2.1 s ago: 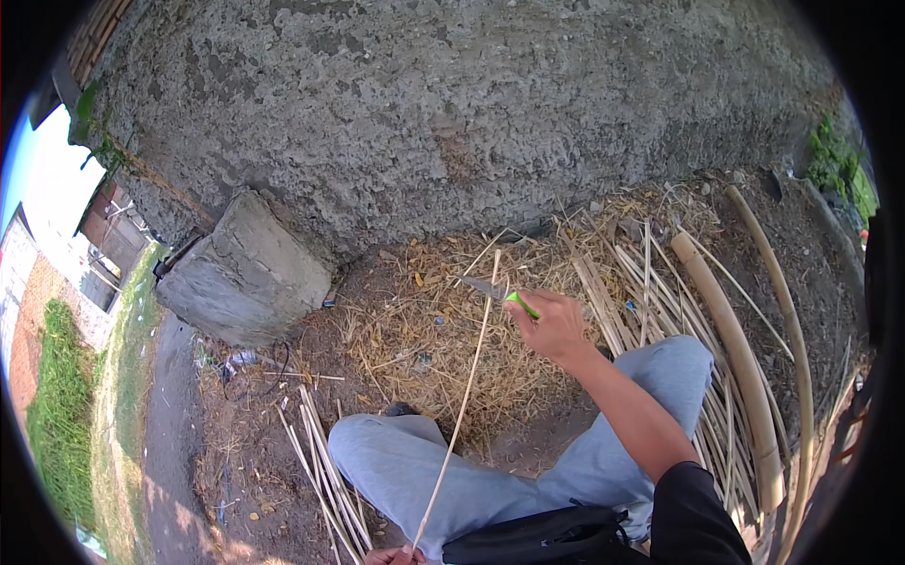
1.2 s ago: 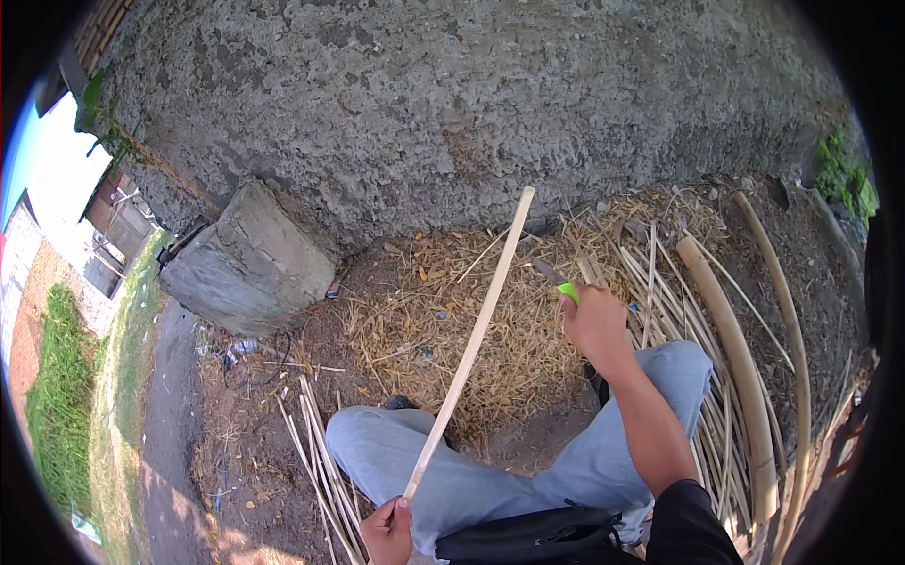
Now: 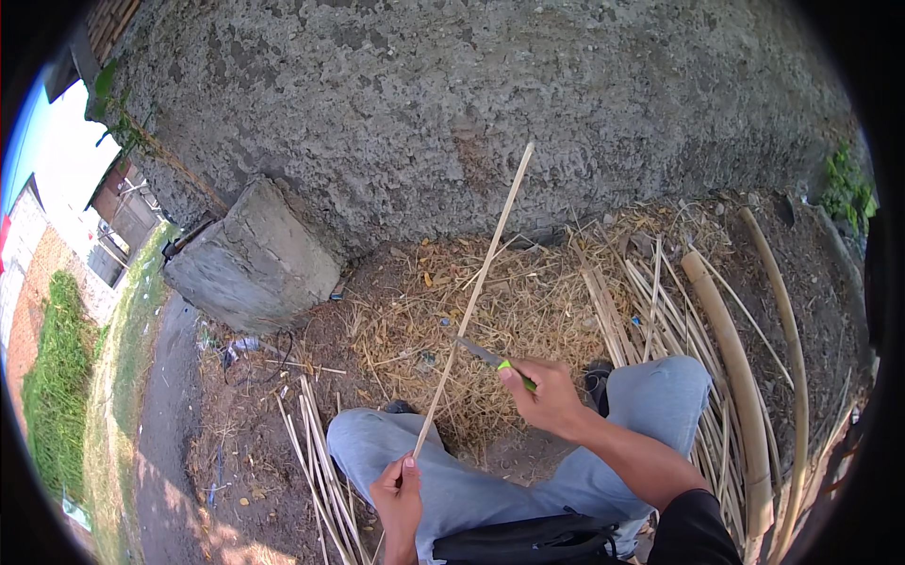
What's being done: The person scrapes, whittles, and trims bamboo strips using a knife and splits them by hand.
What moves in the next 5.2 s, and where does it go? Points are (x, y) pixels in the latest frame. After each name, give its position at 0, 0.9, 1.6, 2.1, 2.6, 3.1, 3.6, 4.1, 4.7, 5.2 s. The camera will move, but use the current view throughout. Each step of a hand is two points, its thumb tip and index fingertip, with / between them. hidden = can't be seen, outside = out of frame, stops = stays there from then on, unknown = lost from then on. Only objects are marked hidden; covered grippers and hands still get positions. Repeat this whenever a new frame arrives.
green-handled knife: (499, 363) (450, 428) (469, 385) (490, 344) (522, 295) (515, 305) (498, 334) (535, 330) (516, 310) (536, 310)
long flat bamboo strip: (460, 339) (471, 340) (471, 343) (476, 354) (473, 393) (453, 431) (436, 445) (436, 430) (438, 400) (488, 390)
left hand: (412, 461)/(413, 455) (426, 460)/(436, 463) (429, 480)/(439, 488) (415, 497)/(424, 521) (403, 531)/(408, 555) (392, 548)/outside (378, 550)/(392, 560) (374, 562)/outside (400, 543)/(409, 549) (415, 505)/(429, 517)
right hand: (502, 374)/(504, 364) (467, 438)/(472, 419) (476, 398)/(487, 383) (498, 358)/(506, 351) (528, 306)/(530, 310) (520, 310)/(526, 319) (496, 333)/(507, 342) (529, 326)/(540, 338) (515, 325)/(523, 336) (509, 330)/(505, 342)

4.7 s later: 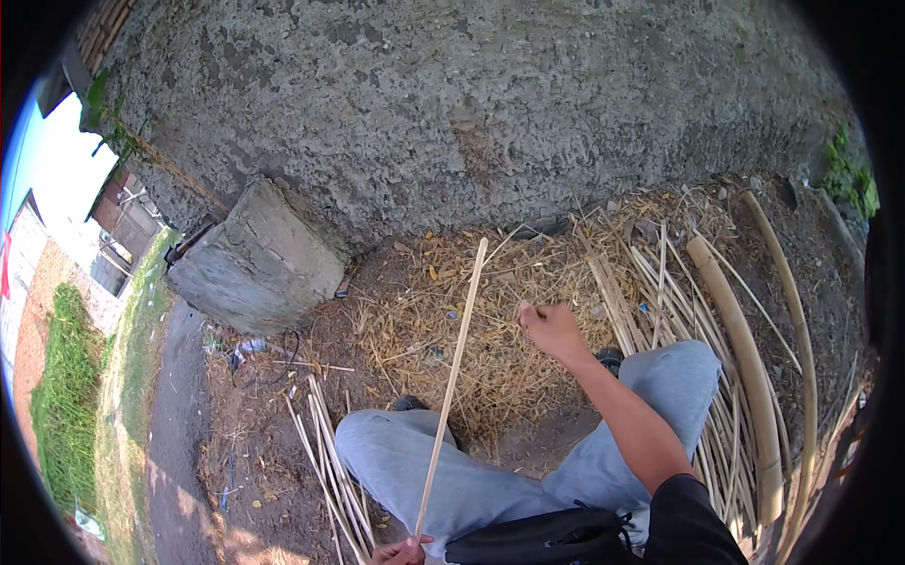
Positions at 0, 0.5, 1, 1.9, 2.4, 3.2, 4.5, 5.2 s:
green-handled knife: (523, 301) (544, 300) (565, 294) (546, 297) (544, 295) (468, 401) (523, 304) (462, 423)
long flat bamboo strip: (448, 395) (499, 383) (489, 391) (493, 374) (480, 379) (472, 375) (449, 396) (462, 382)
left hand: (415, 541)/(424, 547) (429, 503)/(443, 514) (380, 428)/(377, 417) (452, 450)/(447, 435) (449, 465)/(440, 452) (443, 455)/(445, 451) (423, 495)/(418, 490) (438, 467)/(451, 471)
right hand: (522, 316)/(531, 328) (518, 322)/(514, 334) (537, 309)/(531, 319) (516, 319)/(512, 331) (523, 317)/(516, 329) (484, 412)/(487, 394) (532, 326)/(531, 332) (475, 435)/(485, 418)

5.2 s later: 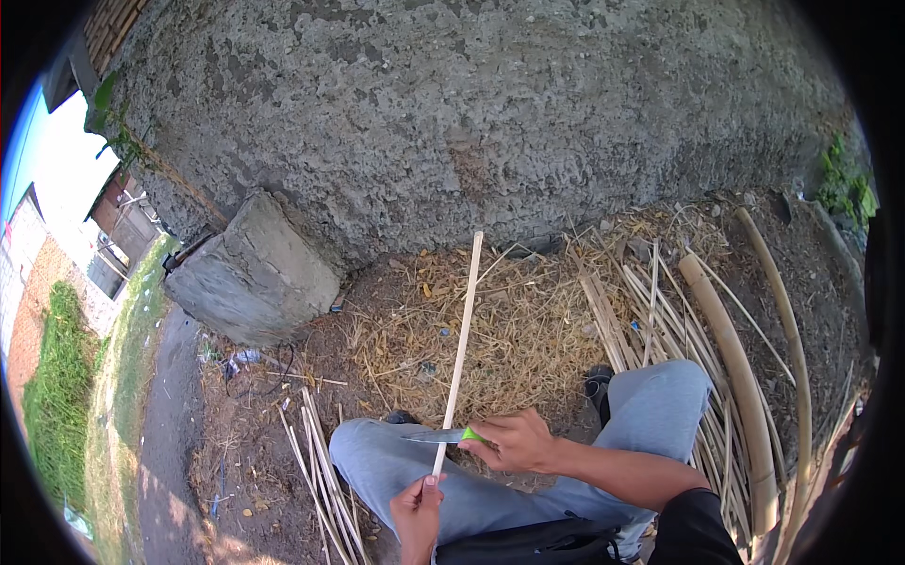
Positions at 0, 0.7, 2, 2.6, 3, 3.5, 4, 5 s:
green-handled knife: (451, 436) (488, 360) (544, 308) (572, 297) (554, 306) (497, 343) (512, 321) (444, 457)
long flat bamboo strip: (452, 397) (466, 413) (453, 421) (455, 434) (427, 426) (452, 417) (451, 418) (439, 392)
left hand: (428, 478)/(440, 484) (426, 516)/(438, 521) (415, 514)/(424, 515) (409, 524)/(415, 532) (398, 521)/(407, 525) (415, 505)/(419, 505) (414, 502)/(411, 496) (422, 474)/(433, 474)
right hand: (464, 448)/(475, 432) (495, 370)/(506, 367) (517, 322)/(517, 325) (544, 306)/(541, 311) (538, 311)/(555, 294) (506, 359)/(510, 372) (523, 337)/(524, 359) (459, 470)/(466, 450)

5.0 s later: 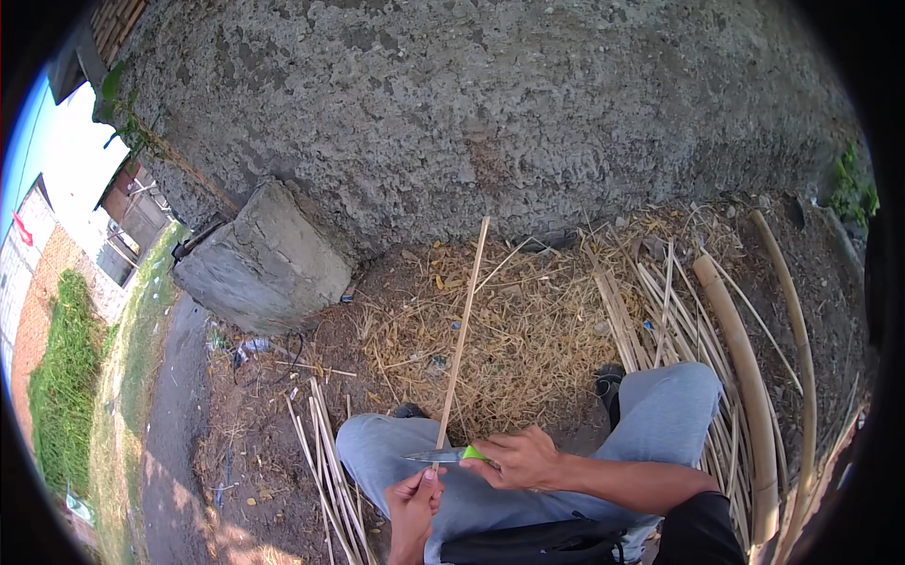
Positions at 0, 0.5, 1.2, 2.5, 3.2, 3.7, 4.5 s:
green-handled knife: (454, 455) (456, 437) (539, 309) (551, 310) (448, 461) (511, 335) (537, 301)
long flat bamboo strip: (451, 387) (449, 379) (470, 428) (454, 415) (457, 395) (469, 413) (456, 425)
left hand: (430, 471)/(442, 471) (429, 475)/(443, 476) (424, 521)/(427, 545) (418, 512)/(424, 533) (431, 500)/(444, 502) (423, 520)/(432, 540) (410, 529)/(420, 540)
right hand: (468, 468)/(477, 448) (466, 449)/(479, 434) (542, 318)/(553, 336) (545, 316)/(552, 336) (461, 472)/(471, 453) (513, 352)/(524, 350) (521, 322)/(512, 322)

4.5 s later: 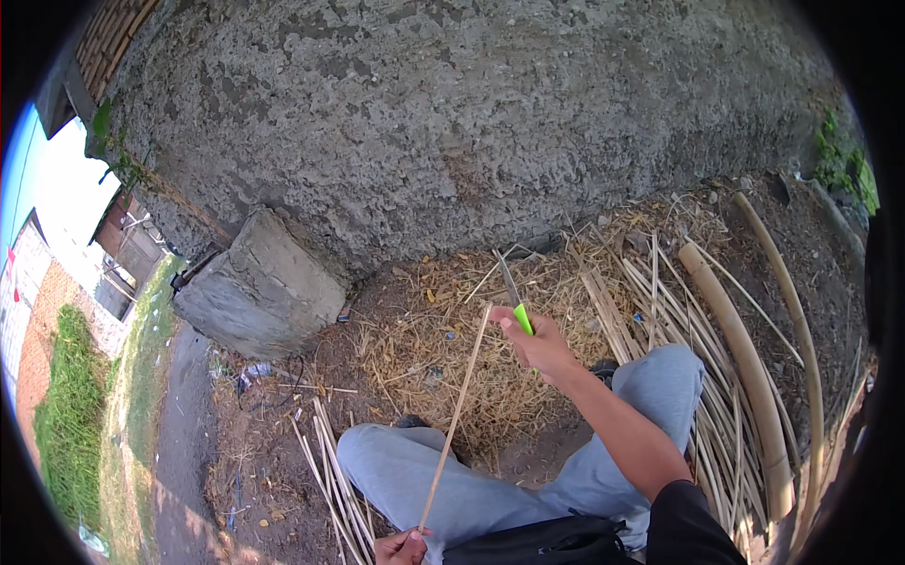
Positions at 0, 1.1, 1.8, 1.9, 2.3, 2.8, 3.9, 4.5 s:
green-handled knife: (518, 302) (539, 300) (516, 321) (512, 322) (544, 285) (548, 276) (569, 285) (593, 280)
long flat bamboo strip: (452, 428) (435, 438) (453, 441) (453, 442) (440, 440) (435, 433) (422, 387) (444, 362)
left hand: (415, 531)/(426, 541) (404, 539)/(414, 550) (413, 539)/(417, 533) (413, 540)/(417, 534) (402, 538)/(400, 528) (398, 533)/(395, 528) (410, 409)/(403, 394) (447, 371)/(439, 359)
right hand: (503, 323)/(497, 325) (524, 307)/(528, 317) (498, 334)/(495, 337) (499, 336)/(497, 340) (531, 301)/(528, 315) (544, 302)/(549, 300) (555, 294)/(552, 304) (574, 283)/(564, 295)

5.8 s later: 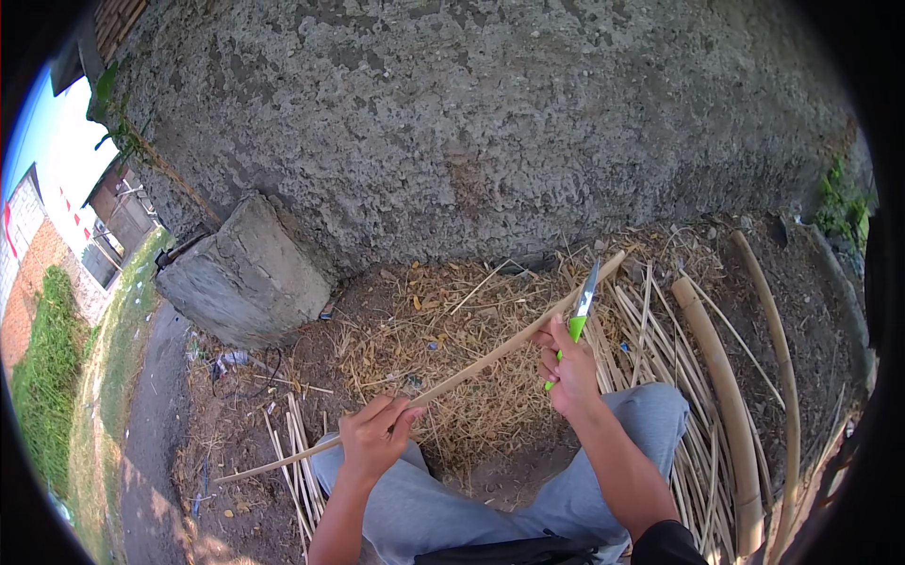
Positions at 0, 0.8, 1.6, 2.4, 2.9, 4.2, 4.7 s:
green-handled knife: (581, 312) (513, 343) (446, 414) (462, 383) (487, 342) (511, 344) (515, 341)
long flat bamboo strip: (443, 387) (414, 427) (432, 419) (433, 433) (426, 458) (412, 445) (416, 446)
left hand: (419, 413)/(411, 405) (382, 468)/(374, 467) (397, 485)/(395, 484) (388, 520)/(392, 535) (377, 543)/(379, 558) (387, 525)/(375, 516) (386, 522)/(374, 515)
right hand: (559, 316)/(542, 327) (517, 354)/(508, 356) (468, 424)/(472, 406) (484, 394)/(488, 380) (503, 352)/(511, 346) (513, 361)/(514, 361) (516, 357)/(515, 361)

